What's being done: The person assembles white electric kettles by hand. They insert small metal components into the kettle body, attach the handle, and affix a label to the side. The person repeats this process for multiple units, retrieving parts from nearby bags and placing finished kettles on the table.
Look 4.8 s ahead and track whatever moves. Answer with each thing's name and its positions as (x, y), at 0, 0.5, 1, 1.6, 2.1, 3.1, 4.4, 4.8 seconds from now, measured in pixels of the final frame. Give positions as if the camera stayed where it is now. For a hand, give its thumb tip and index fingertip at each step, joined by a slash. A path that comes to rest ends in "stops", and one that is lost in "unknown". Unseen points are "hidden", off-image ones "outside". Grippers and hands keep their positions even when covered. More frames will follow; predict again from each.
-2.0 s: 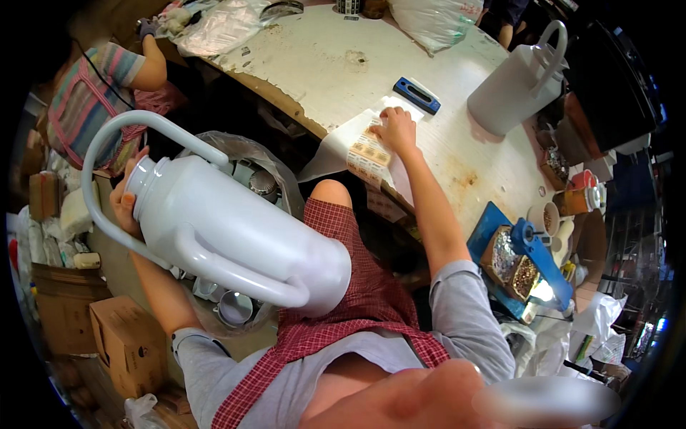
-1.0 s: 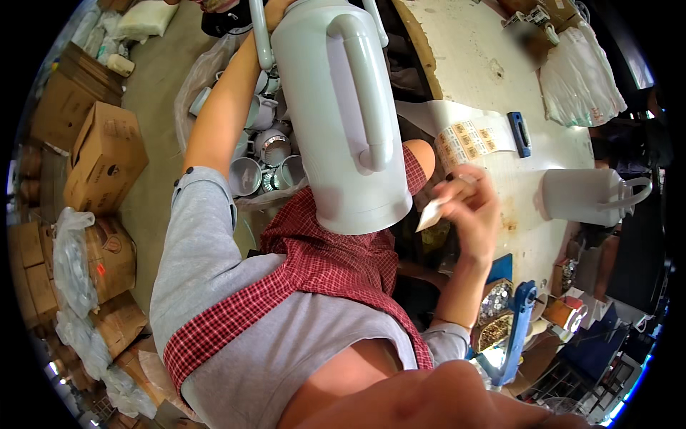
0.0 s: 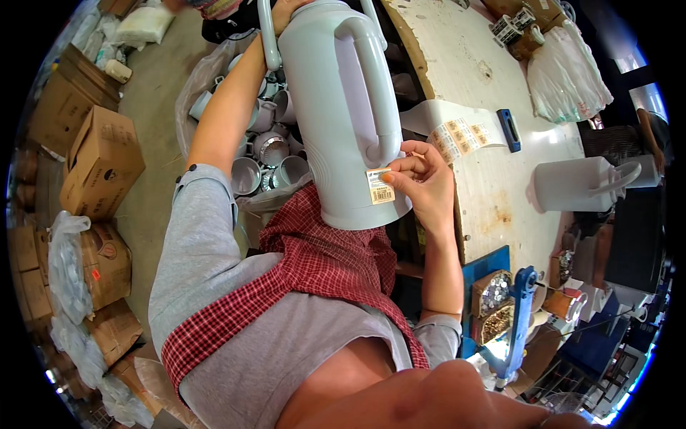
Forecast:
white kettle body: (343, 116) (346, 110) (492, 40) outside stops
white kettle body: (575, 186) (575, 186) (575, 186) (579, 192) (422, 224) (402, 228) (390, 217) (383, 214)
barcode label: (379, 186) (376, 189) (427, 99) (468, 20) stops
left hand: outside/(327, 1) outside (358, 36)/(365, 40) (400, 152)/(402, 142) (494, 103)/(511, 133) (497, 207)/(499, 205) (480, 179)/(462, 169) (465, 161)/(445, 154)
right hand: (385, 174)/(401, 148) (426, 169)/(446, 134) (493, 58)/(497, 65) (626, 166)/(639, 180) (567, 212)/(583, 202) (521, 305)/(523, 307) (477, 298)/(483, 293) (480, 297)/(484, 295)

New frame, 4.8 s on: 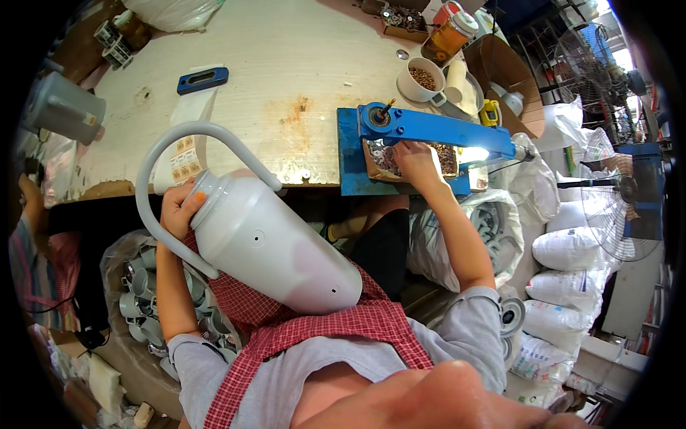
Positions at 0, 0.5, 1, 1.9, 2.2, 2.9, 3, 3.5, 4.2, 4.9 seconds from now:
white kettle body: (273, 247) (246, 204) (269, 153) (406, 147) (372, 137) (377, 135) (381, 138) (410, 138) stops
gray plastic side handle: hidden hidden hidden hidden hidden (519, 229) (522, 227) (447, 99) (420, 95) (420, 97)
left hand: (199, 194)/(197, 209) (121, 222)/(141, 204) (131, 182)/(152, 167) (301, 133)/(301, 133) (254, 131)/(260, 126) (258, 123)/(269, 114) (264, 125)/(270, 120) (334, 131)/(334, 133) (343, 132)/(336, 134) (350, 137)/(337, 134)
right hand: (397, 155)/(397, 149) (415, 115)/(415, 104) (403, 153)/(411, 126) (492, 169)/(492, 159) (480, 202)/(487, 195) (519, 236)/(529, 230) (521, 231)/(533, 224) (448, 108)/(454, 86) (417, 106)/(422, 85) (416, 101)/(420, 86)

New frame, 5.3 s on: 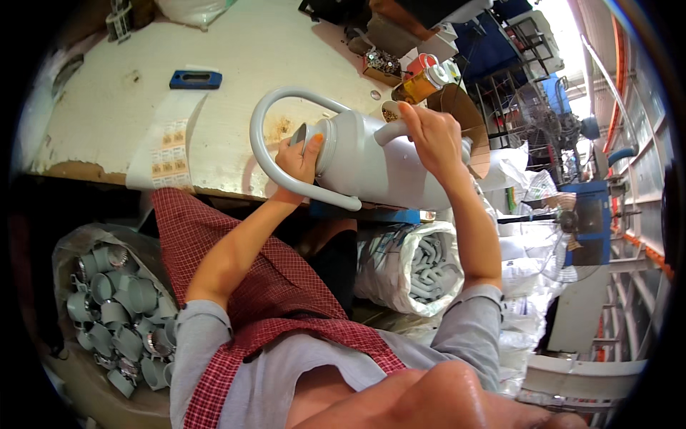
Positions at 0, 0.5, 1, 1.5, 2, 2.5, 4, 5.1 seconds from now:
white kettle body: (381, 163) (287, 159) (229, 197) (226, 204) (224, 205) (227, 200) (297, 169) (300, 162)
gray plastic side handle: (402, 128) (264, 70) (162, 98) (156, 125) (151, 123) (157, 122) (278, 88) (322, 104)
small brass rivet: hidden hidden (395, 188) (368, 143) (369, 144) (369, 144) (369, 144) hidden
left hand: (320, 137)/(317, 154) (157, 154)/(177, 146) (99, 212)/(121, 190) (98, 227)/(118, 207) (102, 233)/(122, 209) (103, 231)/(125, 213) (169, 155)/(188, 146) (166, 144)/(184, 145)
right hand: (401, 113)/(405, 124) (399, 136)/(398, 121) (399, 197)/(399, 192) (373, 143)/(374, 140) (376, 163)/(379, 154) (358, 186)/(357, 182) (406, 177)/(416, 161) (380, 140)/(382, 120)

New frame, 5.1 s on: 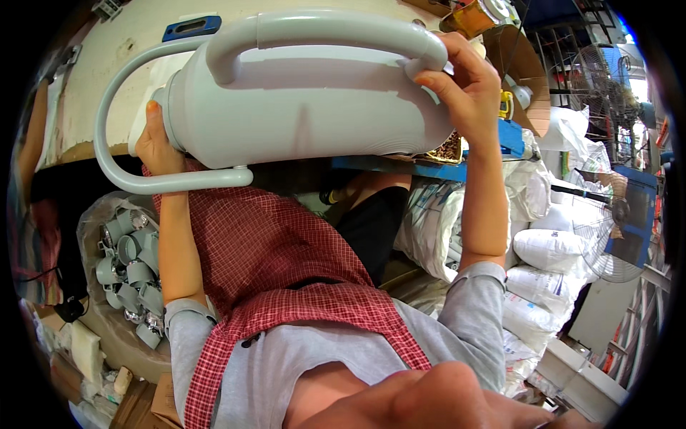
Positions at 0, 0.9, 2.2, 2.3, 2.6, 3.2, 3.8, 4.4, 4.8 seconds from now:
white kettle body: (305, 107) (299, 105) (254, 188) (248, 182) (194, 255) (143, 287) (135, 268) (161, 326) (146, 292)
gray plastic side handle: (327, 29) (301, 15) (189, 129) (179, 130) (105, 237) (150, 306) (76, 267) (212, 402) (172, 353)
round gray kettle base: hidden hidden (430, 210) (427, 210) (343, 219) (217, 183) (179, 194) (237, 271) (237, 259)
left hand: (150, 109)/(175, 103) (139, 107)/(157, 96) (129, 222)/(143, 194) (130, 224)/(141, 197) (115, 272)/(130, 251) (111, 360)/(113, 335) (109, 316)/(112, 293) (94, 385)/(84, 360) (64, 338)/(64, 322)
right hand: (417, 76)/(420, 48) (364, 59)/(376, 32) (403, 261)/(459, 211) (386, 262)/(445, 207) (327, 286)/(351, 219) (202, 174)/(208, 165) (184, 172)/(158, 112) (161, 119)/(176, 110) (180, 93)/(184, 78)

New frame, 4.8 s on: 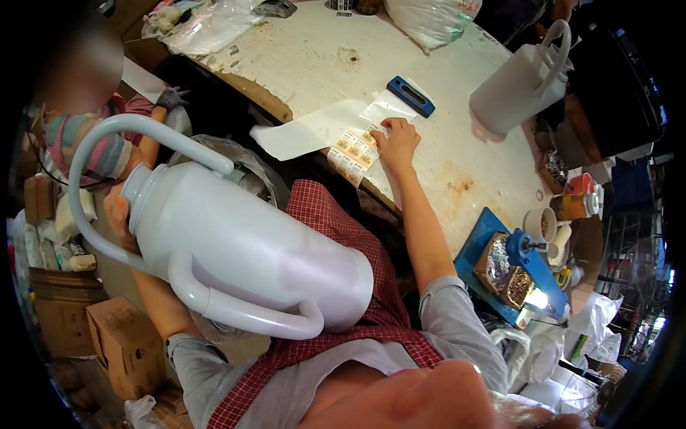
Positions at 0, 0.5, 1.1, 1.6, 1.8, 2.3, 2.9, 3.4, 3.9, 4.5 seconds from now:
white kettle body: (249, 249) (276, 245) (294, 250) (295, 252) (293, 255) (282, 229) (286, 27) (349, 40) (349, 40) hidden
white kettle body: (517, 90) (517, 90) (517, 90) (517, 90) (517, 90) (517, 90) (521, 94) (392, 253) (391, 274) (390, 273)
barcode label: (374, 135) (370, 147) (318, 384) (298, 391) (297, 391) (339, 284) hidden hidden hidden hidden
gray plastic side handle: (238, 313) (280, 247) (304, 214) (306, 216) (303, 219) (283, 191) (339, 13) (397, 3) hidden hidden
round gray kettle base: (361, 287) (357, 316) (366, 323) (367, 324) (365, 326) (364, 295) (299, 89) hidden hidden hidden
left hand: (123, 196)/(133, 185) (177, 151)/(191, 169) (205, 148)/(215, 168) (209, 148)/(220, 167) (209, 149)/(220, 167) (179, 138)/(196, 144) outside (397, 96)/(441, 108) (440, 224)/(442, 209) (427, 214)/(432, 200)
right hand: (377, 133)/(386, 124) (382, 128)/(384, 125) (368, 311)/(352, 288) (350, 302)/(333, 271) (348, 303)/(329, 273) (388, 309)/(385, 244) (558, 54)/(561, 54) (527, 143)/(526, 112) (510, 277)/(513, 273) (518, 294)/(522, 290)

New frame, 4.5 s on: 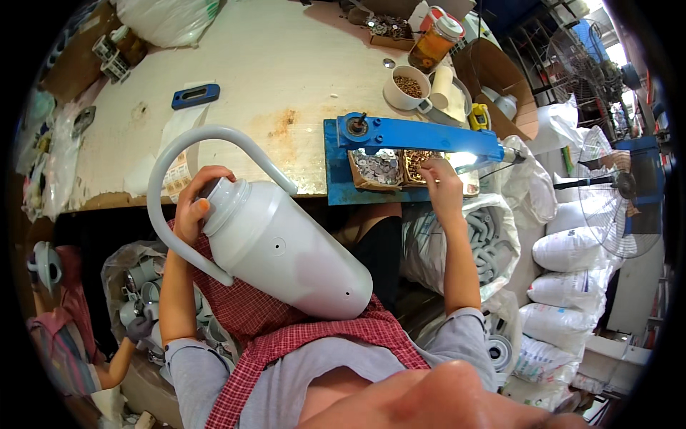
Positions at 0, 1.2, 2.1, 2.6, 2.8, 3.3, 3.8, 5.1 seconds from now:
white kettle body: (289, 250) (287, 251) (241, 191) (360, 142) (387, 144) (394, 147) (350, 146) (393, 144)
gray plastic side handle: hidden hidden hidden hidden hidden hidden (480, 226) (398, 103)
small brass rivet: (420, 167) (366, 119) (366, 119) (366, 119) (366, 119) (366, 119) hidden hidden
left hand: (207, 203)/(229, 177) (210, 219)/(204, 223) (127, 232)/(140, 213) (227, 155)/(247, 152) (278, 144)/(298, 147) (286, 137)/(302, 148) (239, 127)/(255, 120) (327, 157)/(323, 136)
right hand: (426, 170)/(426, 164) (382, 151)/(381, 144) (386, 120)/(379, 105) (454, 178)/(455, 168) (473, 180)/(474, 171) (478, 180)/(478, 170) (476, 227)/(481, 219) (395, 121)/(392, 90)

